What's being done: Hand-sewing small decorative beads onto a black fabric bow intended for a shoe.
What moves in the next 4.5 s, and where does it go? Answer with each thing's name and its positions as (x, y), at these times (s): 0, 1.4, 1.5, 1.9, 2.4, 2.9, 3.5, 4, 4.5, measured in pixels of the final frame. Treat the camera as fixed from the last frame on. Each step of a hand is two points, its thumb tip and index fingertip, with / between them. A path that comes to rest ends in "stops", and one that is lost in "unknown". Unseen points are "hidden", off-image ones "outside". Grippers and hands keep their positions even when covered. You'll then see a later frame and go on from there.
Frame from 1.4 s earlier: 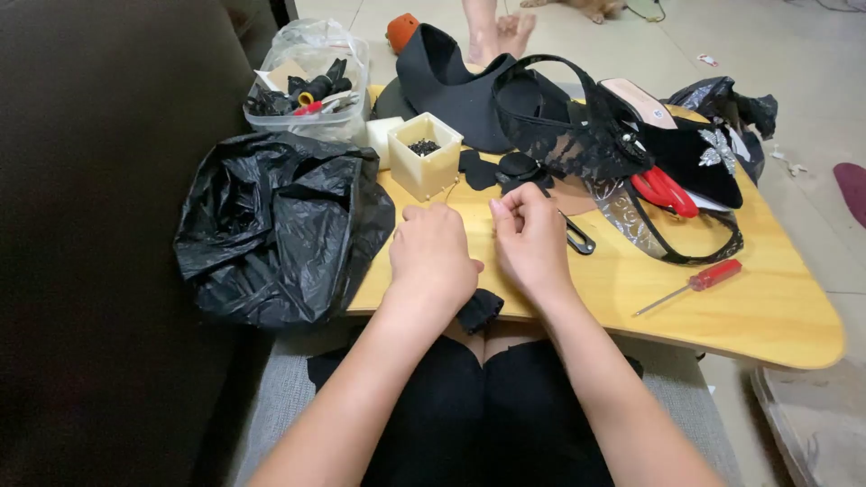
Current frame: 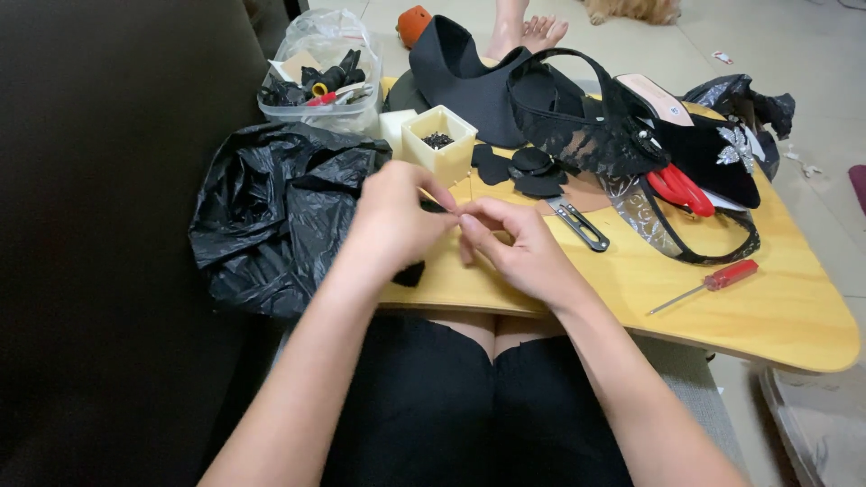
black fabric bow with rhinestone: (410, 268) (406, 242) (411, 248) (415, 252) (427, 255) stops
cream square bead box: (438, 146) (438, 146) (438, 146) (438, 146) (438, 146) (466, 158) (463, 179) stops
sewing needle with black thread: hidden (571, 165) (558, 168) (517, 193) (526, 194) (536, 188) (540, 191) (535, 193) (498, 191)
left hand: (447, 217)/(451, 207) (423, 204)/(421, 204) (426, 205)/(425, 210) (425, 215)/(419, 218) (449, 192)/(406, 174) (476, 191)/(434, 141) (469, 220)/(433, 151) stops
right hand: (458, 220)/(442, 230) (580, 160)/(561, 176) (565, 162)/(553, 181) (524, 195)/(525, 209) (534, 199)/(533, 214) (544, 194)/(538, 211) (547, 201)/(539, 208) (545, 207)/(536, 213) (506, 192)/(501, 192)

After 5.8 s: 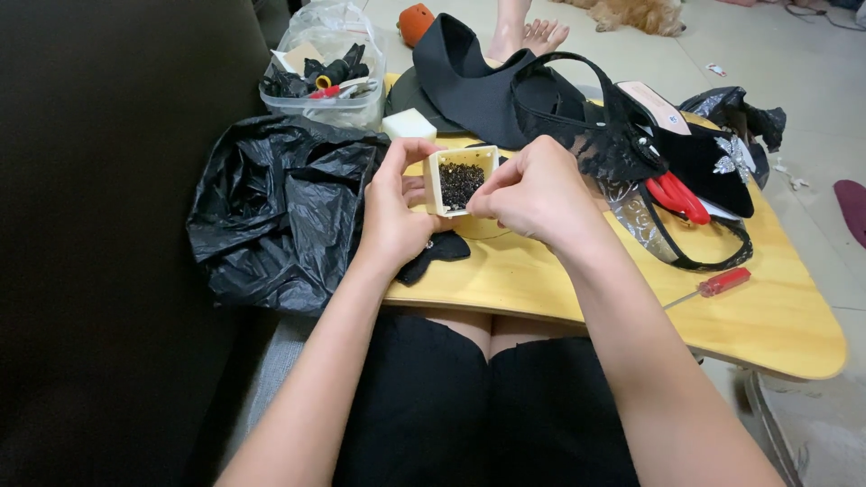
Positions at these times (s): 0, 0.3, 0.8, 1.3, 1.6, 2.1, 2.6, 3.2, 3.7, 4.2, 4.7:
sewing needle with black thread: (464, 207) (465, 206) (467, 208) (466, 210) (466, 210) (464, 209) (467, 211) (466, 212) (466, 209) (474, 206) (497, 200)
right hand: (475, 210)/(473, 203) (478, 207)/(478, 200) (480, 206)/(480, 201) (476, 211)/(478, 205) (476, 209)/(478, 206) (477, 209)/(475, 204) (477, 210)/(475, 206) (477, 211)/(476, 206) (475, 209)/(475, 205) (487, 208)/(485, 203) (513, 201)/(510, 195)

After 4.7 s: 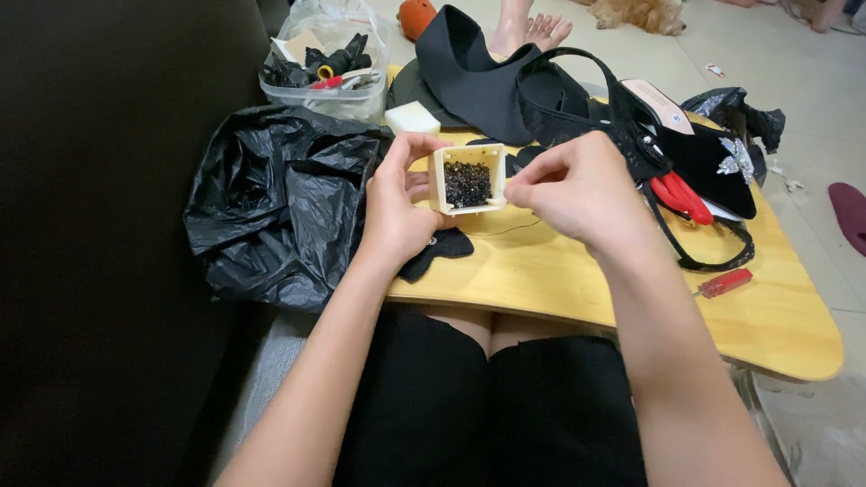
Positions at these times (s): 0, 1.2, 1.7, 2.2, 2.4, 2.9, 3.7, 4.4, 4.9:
cream square bead box: (467, 180) (470, 169) (460, 150) (465, 171) (466, 172) (465, 176) (468, 178) (467, 165) (475, 184)
sewing needle with black thread: (499, 195) (526, 175) (527, 178) (528, 178) (525, 183) (521, 191) (520, 193) (521, 182) (528, 170)
left hand: (466, 218)/(443, 149) (477, 211)/(441, 146) (478, 190)/(425, 146) (469, 224)/(434, 153) (467, 223)/(434, 151) (457, 225)/(436, 149) (456, 225)/(438, 150) (478, 210)/(438, 150) (469, 227)/(448, 161)
right hand: (516, 196)/(513, 191) (531, 181)/(534, 176) (532, 183)/(534, 178) (531, 185)/(535, 178) (527, 192)/(529, 185) (527, 201)/(528, 192) (526, 200)/(528, 193) (525, 192)/(527, 183) (534, 178)/(537, 173)

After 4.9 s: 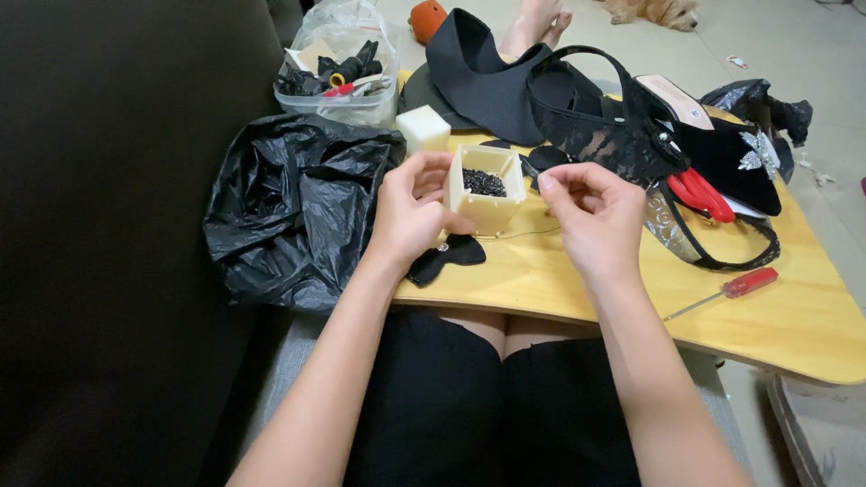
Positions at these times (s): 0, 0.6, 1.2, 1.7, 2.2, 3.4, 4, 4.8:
sewing needle with black thread: (537, 173) (530, 181) (517, 190) stops
left hand: (480, 231)/(458, 165) (477, 242)/(458, 160) (473, 240)/(464, 159) (470, 242)/(461, 151) (490, 240)/(479, 219) stops
right hand: (543, 181)/(546, 175) (530, 181)/(530, 181) (514, 190)/(516, 191) stops

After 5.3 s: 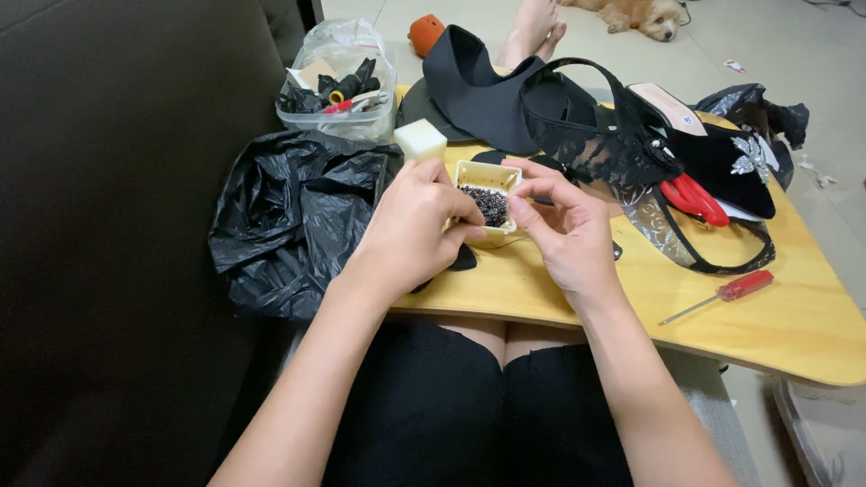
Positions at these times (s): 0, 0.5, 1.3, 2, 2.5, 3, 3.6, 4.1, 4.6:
cream square bead box: (486, 200) (488, 191) (456, 153) stops
sewing needle with black thread: (506, 196) (514, 187) (515, 209) (500, 226) stops
left hand: (473, 234)/(471, 228) (477, 210)/(477, 194) (485, 207)/(468, 191) (473, 204)/(469, 198) (475, 206)/(472, 201) (478, 207)/(473, 202) stops
right hand: (504, 199)/(504, 199) (512, 188)/(512, 187) (520, 218)/(522, 216) (501, 233)/(505, 229) (499, 234)/(504, 230) (503, 233)/(507, 228) stops

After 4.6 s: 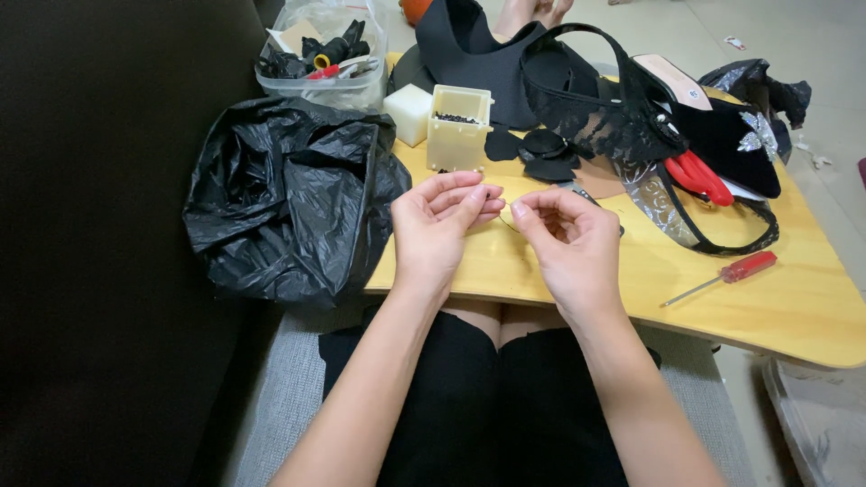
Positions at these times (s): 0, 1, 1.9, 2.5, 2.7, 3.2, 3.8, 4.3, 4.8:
black plastic bag of beads: (291, 199) (291, 199) (291, 199) (322, 188) (338, 191) (335, 190) (349, 204) stops
sewing needle with black thread: (506, 202) (511, 199) (566, 176) hidden hidden hidden (446, 221) (439, 229) (438, 232)
left hand: (481, 188)/(476, 177) (506, 200)/(497, 175) (361, 187)/(336, 164) (464, 225)/(482, 225) (323, 153)/(336, 148) (326, 229)/(283, 168) (330, 259)/(295, 176) (382, 222)/(393, 207) (387, 245)/(371, 210)
right hand: (508, 208)/(512, 204) (511, 205)/(513, 199) (568, 177)/(563, 176) (529, 117)/(520, 121) (422, 146)/(415, 152) (393, 208)/(396, 217) (447, 223)/(442, 230) (443, 232)/(438, 239) (444, 235)/(439, 239)

